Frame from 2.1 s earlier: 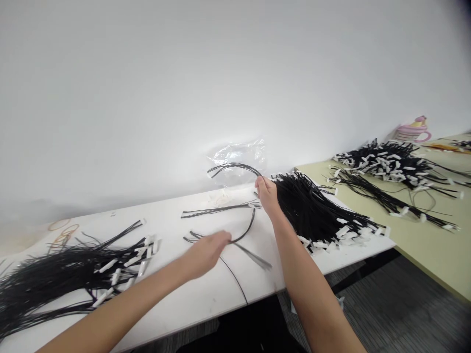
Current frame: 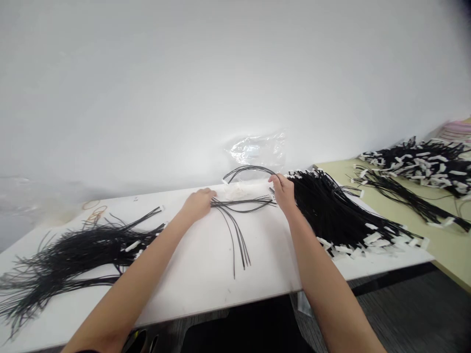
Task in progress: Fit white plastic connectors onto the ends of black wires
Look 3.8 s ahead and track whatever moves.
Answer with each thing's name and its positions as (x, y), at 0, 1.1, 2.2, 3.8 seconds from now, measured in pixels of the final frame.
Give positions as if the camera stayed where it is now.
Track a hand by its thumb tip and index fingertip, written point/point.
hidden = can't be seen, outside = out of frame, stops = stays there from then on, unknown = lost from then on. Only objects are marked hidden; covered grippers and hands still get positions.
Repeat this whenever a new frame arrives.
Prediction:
black wire bundle with white connectors: (259, 168) (271, 154) (234, 173) (236, 199)
left hand: (206, 203)/(215, 198) (203, 181)/(203, 183) (200, 161)/(204, 173) (204, 191)/(203, 196)
right hand: (274, 177)/(270, 184) (289, 172)/(278, 180) (251, 191)/(251, 192) (254, 203)/(255, 199)

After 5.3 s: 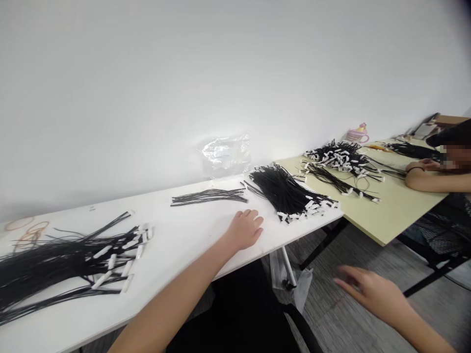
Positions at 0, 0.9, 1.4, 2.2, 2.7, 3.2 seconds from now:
left hand: (261, 227)/(259, 221) (238, 213)/(239, 208) (236, 214)/(236, 209) (134, 246)/(115, 236) (127, 239)/(110, 230) (124, 240)/(120, 232)
right hand: (331, 276)/(328, 268) (260, 182)/(262, 180) (266, 189)/(264, 188) (223, 191)/(224, 193) (217, 187)/(215, 187) (201, 191)/(205, 192)

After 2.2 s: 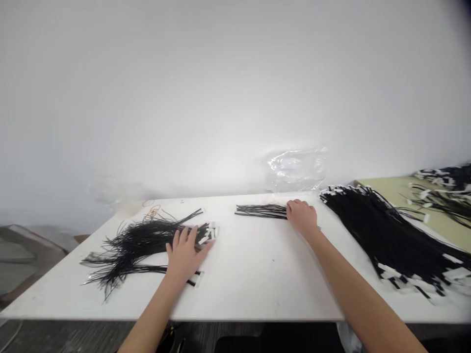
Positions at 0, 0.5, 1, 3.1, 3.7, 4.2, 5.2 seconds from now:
long black wire harness with white connector: hidden hidden hidden hidden (115, 170) (38, 229) (241, 239)
left hand: (210, 241)/(197, 226) (206, 233)/(195, 221) (204, 233)/(201, 224) unknown
right hand: (290, 206)/(290, 208) (284, 200)/(280, 199) (264, 201)/(268, 202) (284, 194)/(278, 192) (281, 197)/(274, 194) (280, 199)/(274, 198) (275, 199)/(267, 207)

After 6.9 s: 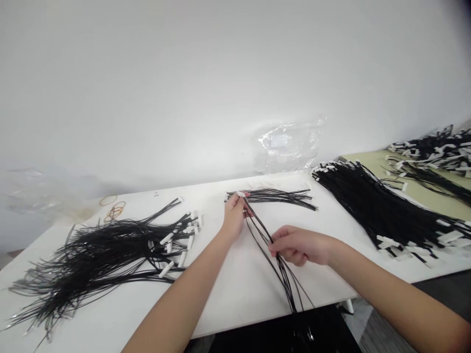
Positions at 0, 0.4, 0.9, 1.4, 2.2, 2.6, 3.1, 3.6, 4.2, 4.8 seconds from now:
long black wire harness with white connector: (271, 250) (289, 247) (269, 250) (260, 243) (254, 260) (258, 249) (264, 250) stops
small white plastic connector: hidden hidden hidden hidden hidden (270, 193) (265, 200) (256, 199) stops
left hand: (247, 196)/(249, 195) (254, 198)/(254, 204) (260, 206)/(255, 216) (258, 208)/(257, 197) (251, 205)/(249, 205) (248, 205)/(246, 204) (250, 210)/(249, 208) (257, 197)/(254, 206) stops
right hand: (271, 249)/(279, 252) (315, 256)/(326, 268) (337, 264)/(342, 276) (176, 282)/(190, 262) unknown

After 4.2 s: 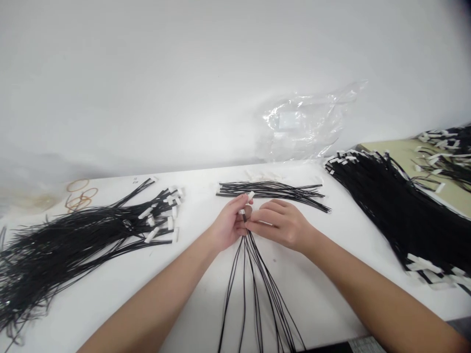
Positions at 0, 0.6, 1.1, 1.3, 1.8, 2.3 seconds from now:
left hand: (249, 195)/(249, 204) (252, 195)/(251, 205) (254, 196)/(253, 206) (254, 197)/(252, 208) (255, 202)/(253, 209) (249, 199)/(248, 205)
right hand: (257, 223)/(251, 230) (271, 198)/(266, 205) (332, 159)/(317, 154) (279, 188)/(270, 182) (269, 198)/(259, 189) (275, 196)/(270, 196)

